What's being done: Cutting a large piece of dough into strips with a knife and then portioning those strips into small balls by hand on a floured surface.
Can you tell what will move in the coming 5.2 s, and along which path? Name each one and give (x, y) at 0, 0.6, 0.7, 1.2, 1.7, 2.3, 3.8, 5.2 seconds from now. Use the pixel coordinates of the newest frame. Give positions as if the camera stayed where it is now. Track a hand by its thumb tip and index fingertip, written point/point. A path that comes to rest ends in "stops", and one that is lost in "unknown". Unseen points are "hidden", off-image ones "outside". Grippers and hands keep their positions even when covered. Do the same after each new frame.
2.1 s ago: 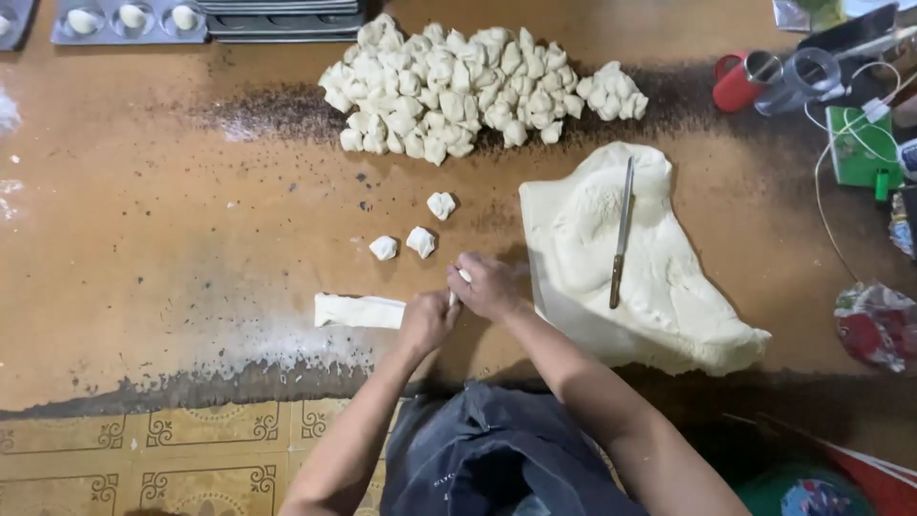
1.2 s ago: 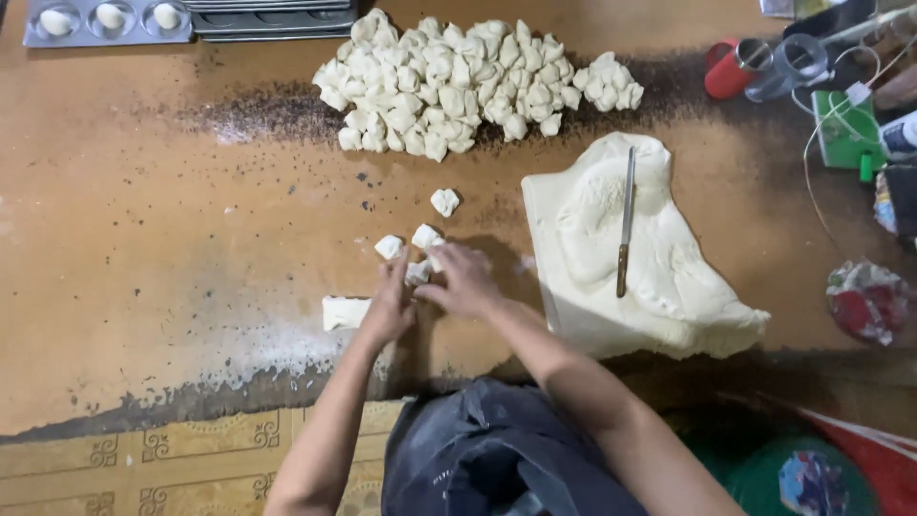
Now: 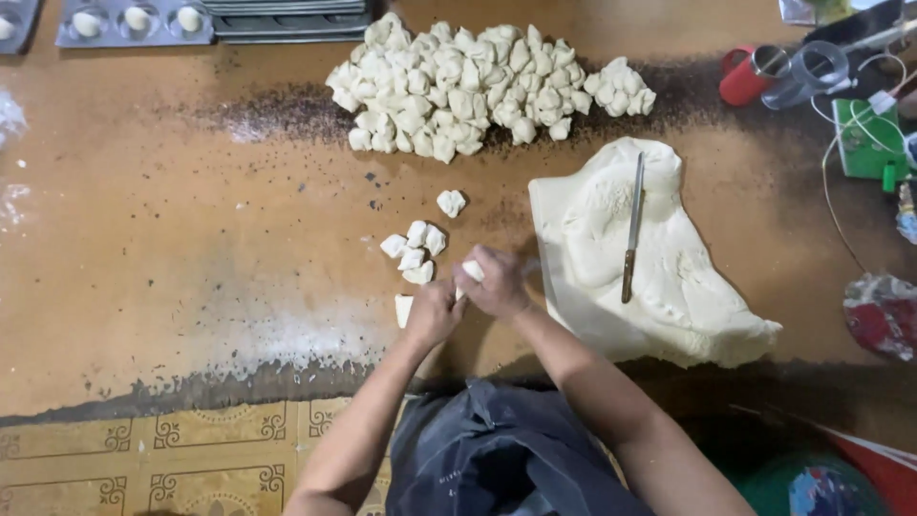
short flat dough strip: (418, 307) (428, 303) (450, 314) (451, 281) (437, 278) (414, 263) (473, 305) hidden
handful of small dough pieces: (420, 244) (420, 244) (420, 244) (420, 244) (420, 244) (420, 244) (420, 244) (512, 115)
left hand: (467, 300)/(456, 305) (463, 296)/(455, 306) (485, 319)/(487, 318) (464, 283)/(469, 283) (447, 290)/(448, 269) (434, 250)/(402, 228) (481, 310)/(473, 324) (497, 159)/(510, 104)
right hand: (454, 267)/(465, 269) (448, 269)/(461, 266) (463, 270)/(478, 263) (449, 275)/(457, 265) (444, 277)/(443, 272) (422, 302)/(433, 226) (473, 264)/(487, 271) (489, 159)/(524, 120)

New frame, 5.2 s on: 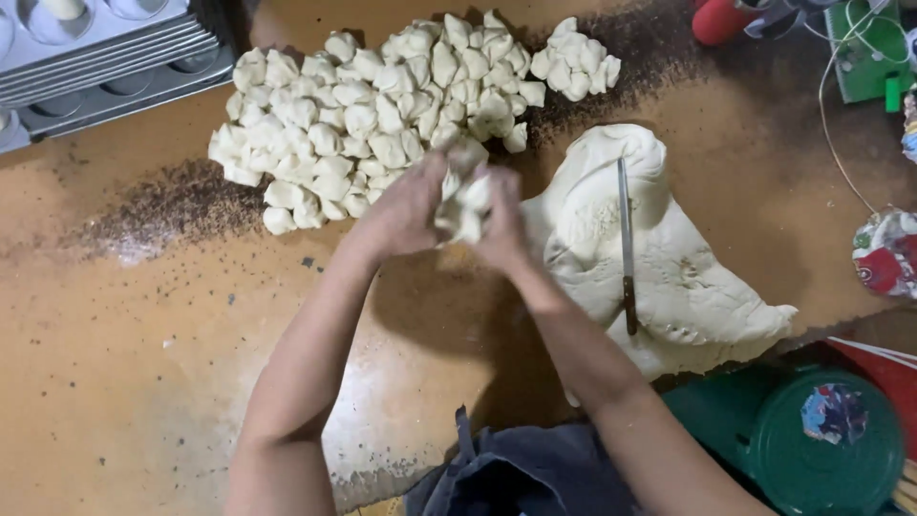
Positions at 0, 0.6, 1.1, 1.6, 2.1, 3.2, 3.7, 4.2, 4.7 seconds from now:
knife with wooden handle: (628, 247) (625, 238) (683, 255) (850, 250) hidden (587, 359) (627, 324) (606, 325) (678, 416)
large dough slab: (638, 265) (638, 265) (613, 268) (615, 279) (678, 239) stops
left hand: (458, 244)/(456, 173) (470, 382)/(458, 357) (576, 329)/(554, 311) (814, 227)/(745, 180) (768, 344)/(756, 309) (657, 437)/(641, 416) (602, 457)/(592, 446) (604, 421)/(591, 412) (568, 463)/(561, 452)
right hand: (446, 229)/(476, 173) (616, 302)/(633, 290) (687, 321)/(706, 299) (783, 284)/(799, 266) (872, 298)/(847, 320) (602, 413)/(611, 401) (635, 374)/(627, 327) (618, 362)/(598, 317) (693, 455)/(678, 410)

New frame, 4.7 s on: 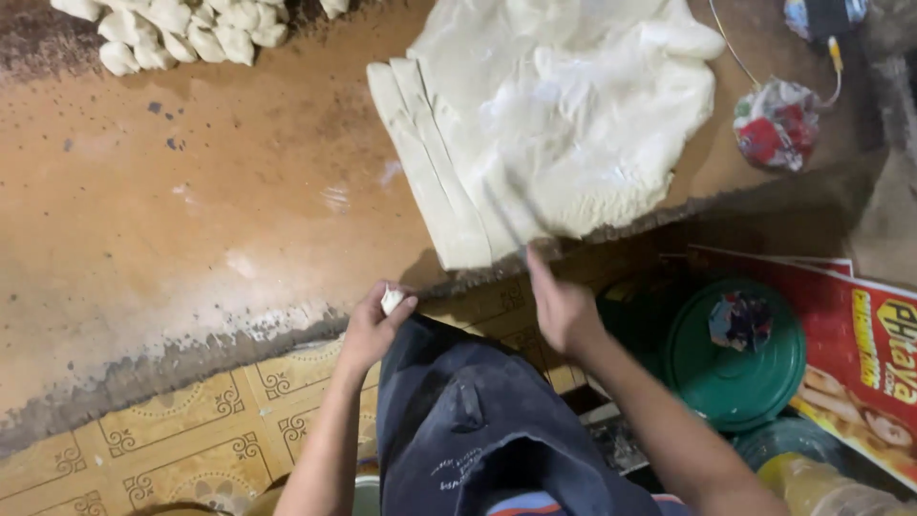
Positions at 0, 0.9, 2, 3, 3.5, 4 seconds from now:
knife with wooden handle: (516, 241) (516, 253) (489, 124) (575, 131) (578, 140) (578, 140)
long dough strip: hidden (481, 156) (481, 156) (481, 156) (519, 190) (277, 242)
left hand: (414, 302)/(410, 294) (475, 300)/(460, 291) (415, 256)/(408, 244) (460, 152)/(447, 144) (518, 182)/(548, 161) (23, 321)/outside
right hand: (540, 291)/(527, 247) (545, 306)/(526, 260) (511, 175)/(493, 130) (567, 210)/(585, 176) (513, 244)/(528, 215) (450, 185)/(451, 154)

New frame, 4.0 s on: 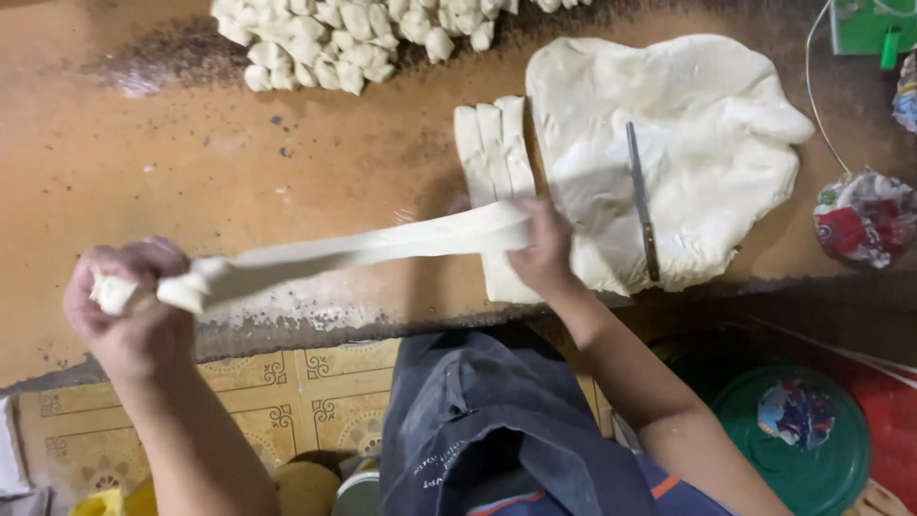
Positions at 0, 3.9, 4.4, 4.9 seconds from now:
long dough strip: (351, 249) hidden (364, 275) (250, 275)

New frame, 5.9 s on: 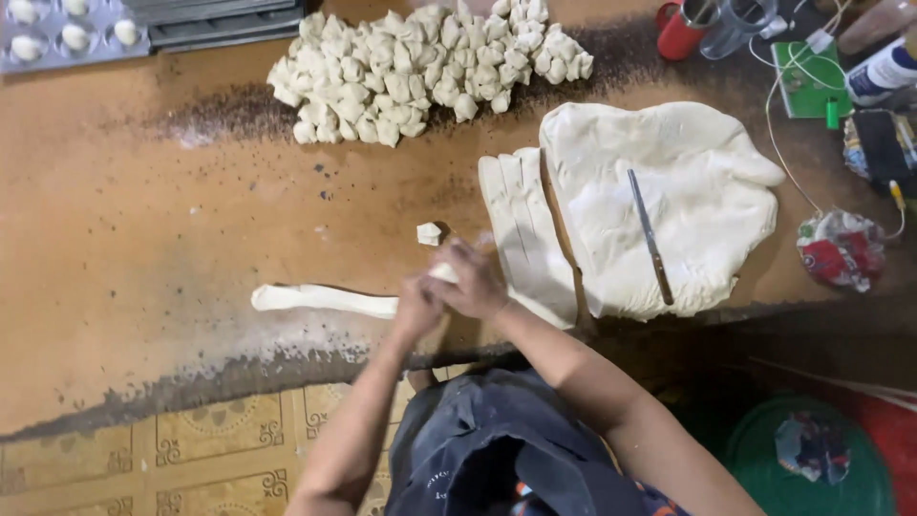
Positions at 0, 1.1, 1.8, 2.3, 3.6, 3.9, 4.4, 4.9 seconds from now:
long dough strip: (337, 300) (310, 279) (305, 295) (300, 302) (281, 273) (299, 294) (290, 290) (392, 293)
left hand: (446, 287)/(435, 294) (422, 285)/(422, 229) (408, 273)/(412, 255) (393, 287)/(392, 223) (369, 270)/(362, 231) (394, 294)/(391, 300) (370, 274)/(373, 258) (430, 304)/(435, 291)
right hand: (424, 275)/(431, 260) (417, 277)/(414, 263) (394, 262)/(396, 244) (384, 281)/(389, 247) (354, 270)/(353, 268) (372, 256)/(386, 251) (354, 268)/(348, 255) (432, 255)/(448, 235)

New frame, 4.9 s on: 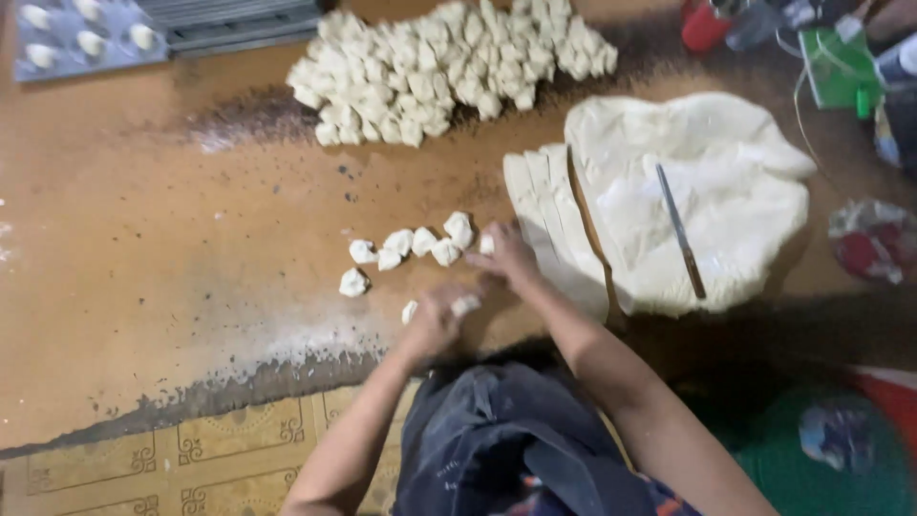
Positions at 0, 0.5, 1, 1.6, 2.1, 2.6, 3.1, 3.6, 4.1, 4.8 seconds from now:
long dough strip: (433, 308) (428, 309) (433, 287) (443, 290) (459, 286) (467, 278) (477, 288) (447, 261) (523, 326) hidden
handful of small dough pieces: (411, 248) (411, 248) (411, 248) (411, 248) (411, 248) (411, 248) (411, 248) (411, 248) (411, 248) (470, 160)
left hand: (473, 319)/(478, 306) (463, 297)/(466, 304) (448, 283)/(445, 257) (454, 299)/(455, 280) (473, 302)/(468, 302) (468, 283)/(468, 247) (492, 304)/(477, 310) (451, 267)/(454, 263) (506, 320)/(514, 323) (458, 192)/(462, 140)
right hand: (470, 269)/(484, 247) (449, 267)/(460, 262) (438, 277)/(435, 263) (475, 285)/(472, 238) (454, 261)/(467, 262) (466, 280)/(463, 263) (466, 265)/(480, 266) (438, 258)/(436, 243) (461, 261)/(473, 254) (463, 188)/(480, 142)

